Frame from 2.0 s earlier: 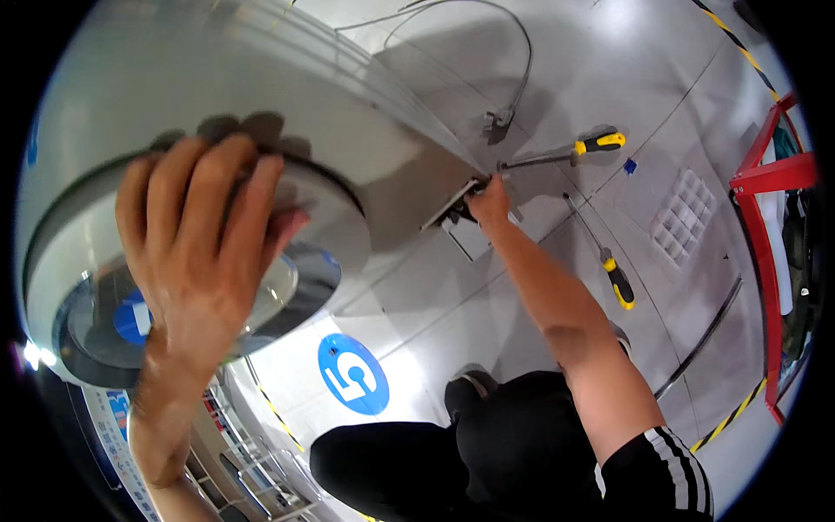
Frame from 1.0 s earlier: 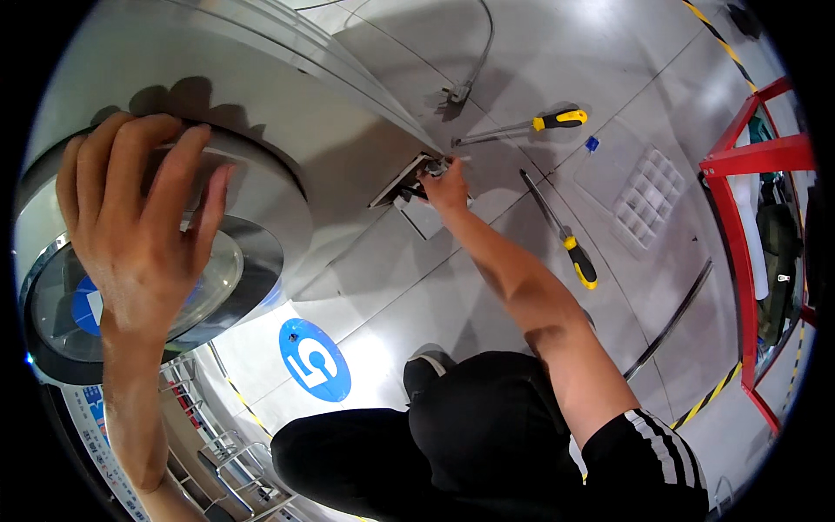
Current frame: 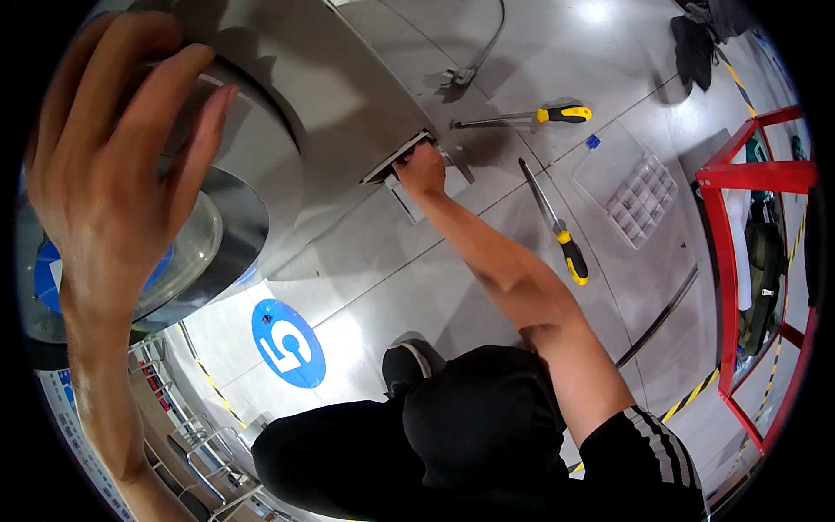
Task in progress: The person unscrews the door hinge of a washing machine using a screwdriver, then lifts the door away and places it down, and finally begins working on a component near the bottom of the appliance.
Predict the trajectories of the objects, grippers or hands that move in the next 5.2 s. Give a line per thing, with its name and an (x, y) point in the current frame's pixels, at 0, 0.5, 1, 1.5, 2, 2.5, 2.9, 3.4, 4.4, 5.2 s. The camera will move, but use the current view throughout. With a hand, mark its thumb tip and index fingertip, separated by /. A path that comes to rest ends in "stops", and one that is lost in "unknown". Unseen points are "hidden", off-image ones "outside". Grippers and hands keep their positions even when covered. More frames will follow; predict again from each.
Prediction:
left hand: (177, 107)/(187, 59) (180, 106)/(180, 63) (194, 129)/(198, 85) (345, 345)/(343, 320) (377, 379)/(371, 360) (410, 299)/(405, 279) (402, 167)/(399, 166) (406, 154)/(390, 154) (423, 171)/(414, 158) (211, 341)/(210, 303)
right hand: (392, 158)/(405, 149) (396, 155)/(407, 147) (410, 151)/(407, 152) (410, 149)/(407, 150) (413, 150)/(413, 148) (414, 145)/(410, 147) (418, 153)/(418, 154) (420, 156)/(415, 150) (423, 155)/(422, 150) (413, 142)/(413, 133)

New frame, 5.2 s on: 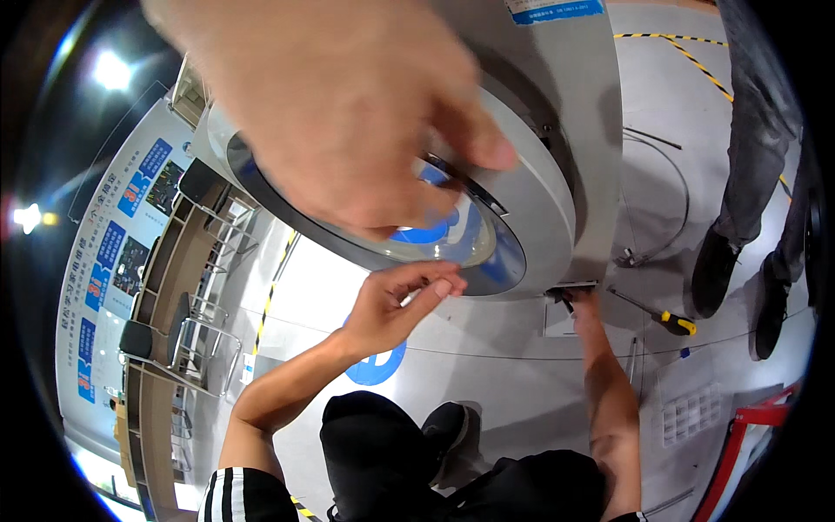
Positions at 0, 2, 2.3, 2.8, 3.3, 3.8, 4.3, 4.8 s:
round washing machine door with blue 5 sticker: (404, 202) (404, 202) (404, 202) (404, 202) (404, 202) (404, 202) (404, 202) (389, 166)
left hand: (444, 291)/(458, 274) (480, 304)/(490, 289) (482, 315)/(490, 302) (465, 281)/(476, 268) (409, 145)/(415, 130) (440, 52)/(444, 88) (435, 51)/(434, 88) (466, 83)/(465, 105)
right hand: (574, 283)/(576, 277) (565, 287)/(573, 285) (564, 285)/(570, 287) (567, 286)/(571, 289) (572, 291)/(574, 289) (583, 312)/(584, 306) (581, 314)/(574, 312) (623, 273)/(612, 273)

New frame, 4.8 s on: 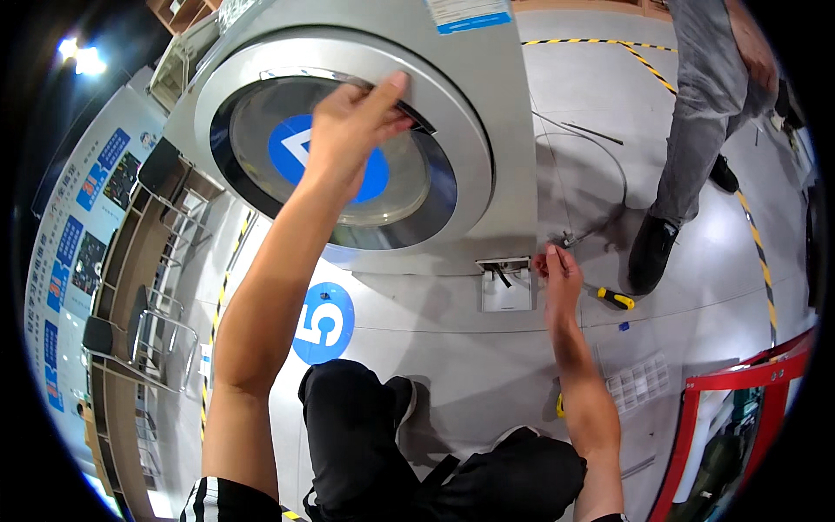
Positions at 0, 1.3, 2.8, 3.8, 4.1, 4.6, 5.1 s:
round washing machine door with blue 5 sticker: (337, 147) (312, 137) (259, 287) (274, 271) (267, 270) (295, 213) (314, 158)
left hand: (401, 78)/(402, 97) (398, 78)/(396, 97) (203, 375)/(226, 324) (214, 340)/(244, 298) (212, 337)/(246, 296) (289, 261)/(311, 235) (430, 228)/(430, 209)
right hand: (554, 247)/(544, 249) (524, 156)/(536, 135) (513, 152)/(529, 131) (554, 199)/(562, 194) (543, 238)/(541, 239) (522, 271)/(516, 257) (496, 218)/(507, 165)

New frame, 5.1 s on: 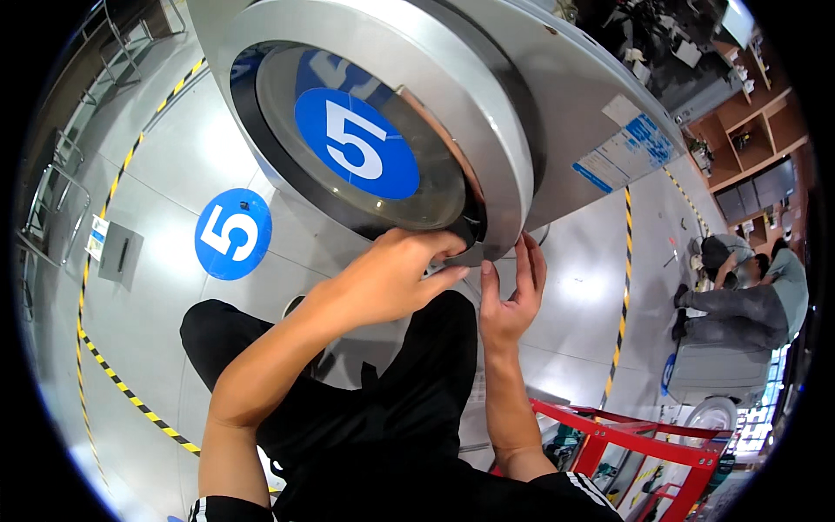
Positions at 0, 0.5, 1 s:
round washing machine door with blue 5 sticker: (372, 130) (377, 108) (348, 159)
left hand: (462, 274)/(460, 250) (479, 237)/(479, 201) (477, 266)/(462, 240)
right hand: (487, 265)/(518, 239) (516, 259)/(536, 238) (514, 277)/(513, 277)

